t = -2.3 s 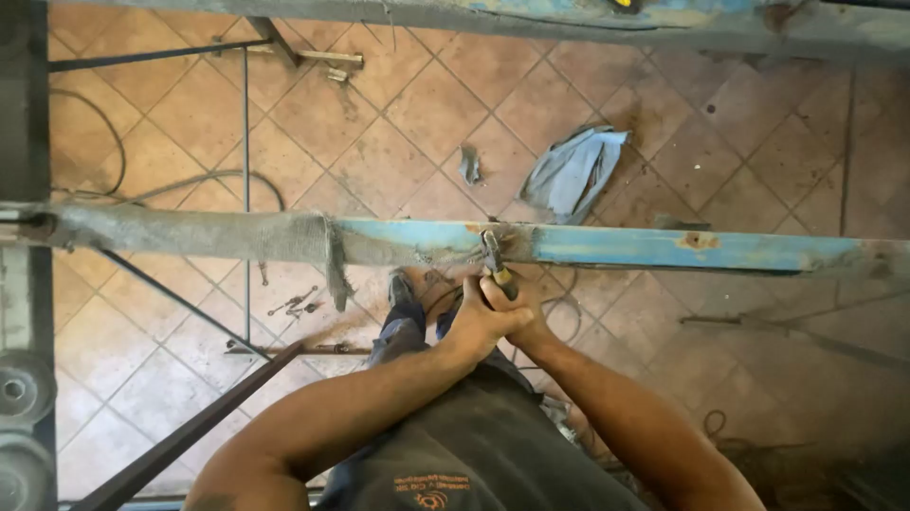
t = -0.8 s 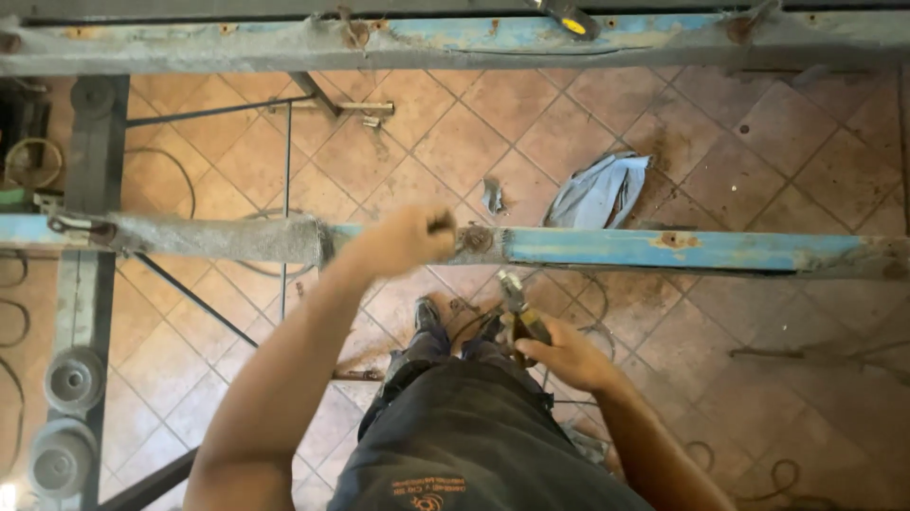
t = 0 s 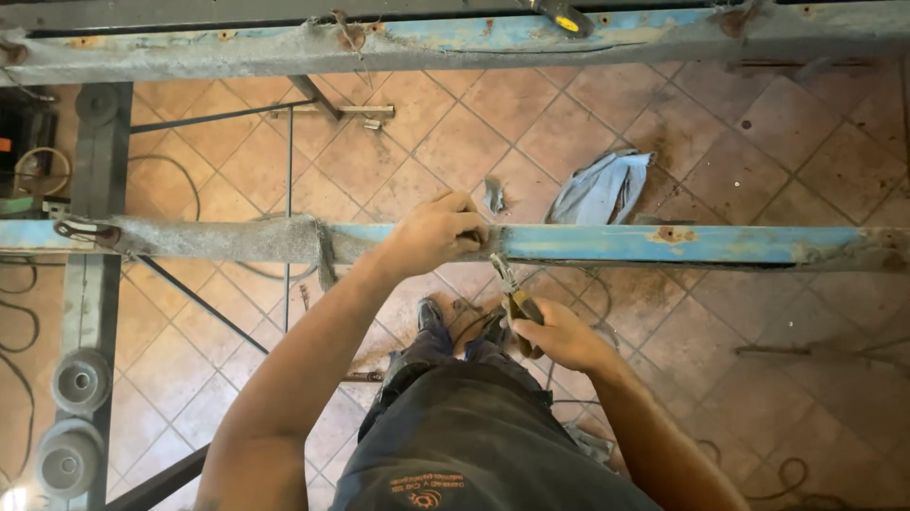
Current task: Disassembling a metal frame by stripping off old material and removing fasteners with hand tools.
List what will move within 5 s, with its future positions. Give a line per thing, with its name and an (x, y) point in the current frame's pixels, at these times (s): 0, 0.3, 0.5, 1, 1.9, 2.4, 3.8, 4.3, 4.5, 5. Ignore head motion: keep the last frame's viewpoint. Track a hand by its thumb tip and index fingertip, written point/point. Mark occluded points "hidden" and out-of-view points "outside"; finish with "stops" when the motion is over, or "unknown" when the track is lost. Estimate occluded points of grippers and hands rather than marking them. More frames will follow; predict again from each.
yellow-handled pliers: (515, 299) (509, 291) (506, 286) (509, 293) (451, 315) (449, 307) (448, 300) (446, 298) stops
left hand: (478, 248)/(478, 235) (478, 251)/(480, 236) (479, 254)/(483, 242) (483, 248)/(486, 237) (468, 332)/(466, 337) (448, 310)/(459, 311) (451, 290)/(470, 294) (451, 279)/(466, 301) (447, 278)/(461, 303) (453, 283)/(456, 295)
right hand: (512, 322)/(516, 336) (508, 319)/(525, 312) (506, 314)/(524, 304) (502, 327)/(514, 311) (471, 329)/(484, 330) (490, 256)/(505, 240) (469, 249)/(495, 233) (478, 243)/(500, 231) (474, 242)/(501, 229) (484, 262)/(493, 267)

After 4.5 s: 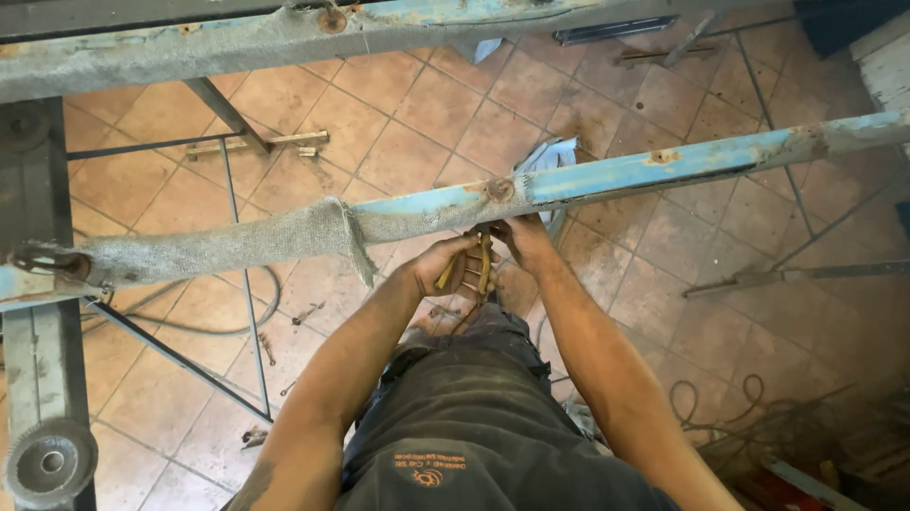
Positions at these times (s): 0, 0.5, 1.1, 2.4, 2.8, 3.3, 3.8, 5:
yellow-handled pliers: (475, 257) (474, 253) (490, 260) (485, 254) (488, 242) (482, 253) (481, 262) (481, 252)
black and yellow screwdriver: outside outside outside (548, 117) (480, 226) (554, 124) (562, 244) (613, 209)
left hand: (478, 235)/(494, 259) (486, 238)/(488, 252) (491, 240)/(514, 253) (500, 240)/(501, 256) (489, 239)/(490, 254) (494, 240)/(491, 251) (488, 251)/(497, 263) (491, 241)/(493, 252)
right hand: (489, 202)/(503, 192) (531, 193)/(534, 201) outside (546, 56)/(588, 40) (401, 305)/(411, 277) (549, 47)/(580, 30) (606, 250)/(575, 254) (646, 187)/(641, 196)

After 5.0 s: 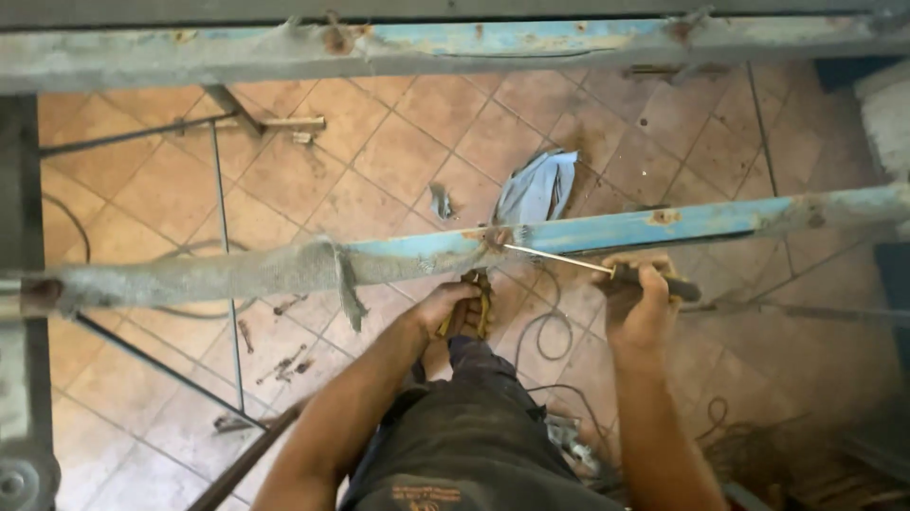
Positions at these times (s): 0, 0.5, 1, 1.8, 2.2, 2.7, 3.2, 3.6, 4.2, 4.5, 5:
black and yellow screwdriver: (609, 270) (545, 176) (541, 285) (558, 279) (501, 169) (452, 272) (440, 111) outside (499, 34) stops
right hand: (644, 264)/(638, 271) (551, 138)/(564, 128) (549, 276)/(551, 277) (607, 290)/(626, 288) (464, 157)/(476, 144) (437, 282)/(423, 263) (420, 142)/(426, 103) (508, 33)/outside (495, 252)/(502, 240) (483, 244)/(508, 247) (496, 251)/(503, 245)

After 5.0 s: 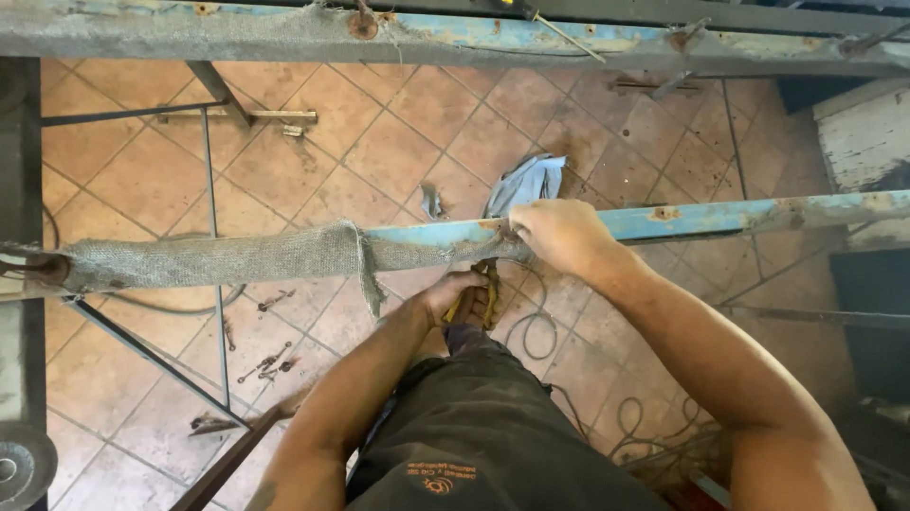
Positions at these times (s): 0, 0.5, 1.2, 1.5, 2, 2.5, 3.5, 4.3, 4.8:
right hand: (518, 234)/(524, 228) (506, 230)/(536, 226) (506, 231)/(537, 235) (520, 232)/(521, 231) (509, 236)/(537, 226) (519, 236)/(522, 221) (510, 243)/(529, 210) (516, 230)/(521, 223) (507, 232)/(529, 228)

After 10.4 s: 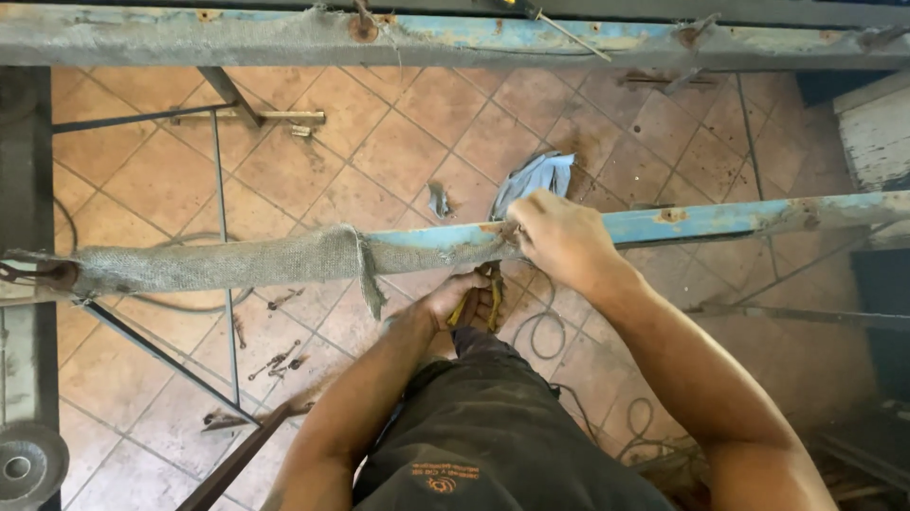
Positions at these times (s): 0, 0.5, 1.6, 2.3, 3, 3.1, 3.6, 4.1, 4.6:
yellow-handled pliers: (485, 291) (485, 294) (481, 298) (505, 322) (504, 295) (502, 297) (480, 294) (456, 291) (456, 288)
left hand: (492, 282)/(495, 295) (492, 281)/(492, 293) (491, 284)/(493, 292) (521, 311)/(509, 295) (545, 231)/(546, 220) (546, 232)/(546, 224) (535, 234)/(537, 232) stops
right hand: (516, 239)/(524, 225) (516, 232)/(528, 229) (517, 245)/(525, 229) (510, 265)/(505, 276) (494, 236)/(484, 240) (494, 238)/(486, 246) (504, 240)/(493, 247) (486, 238)/(477, 242) (484, 237)/(474, 240)

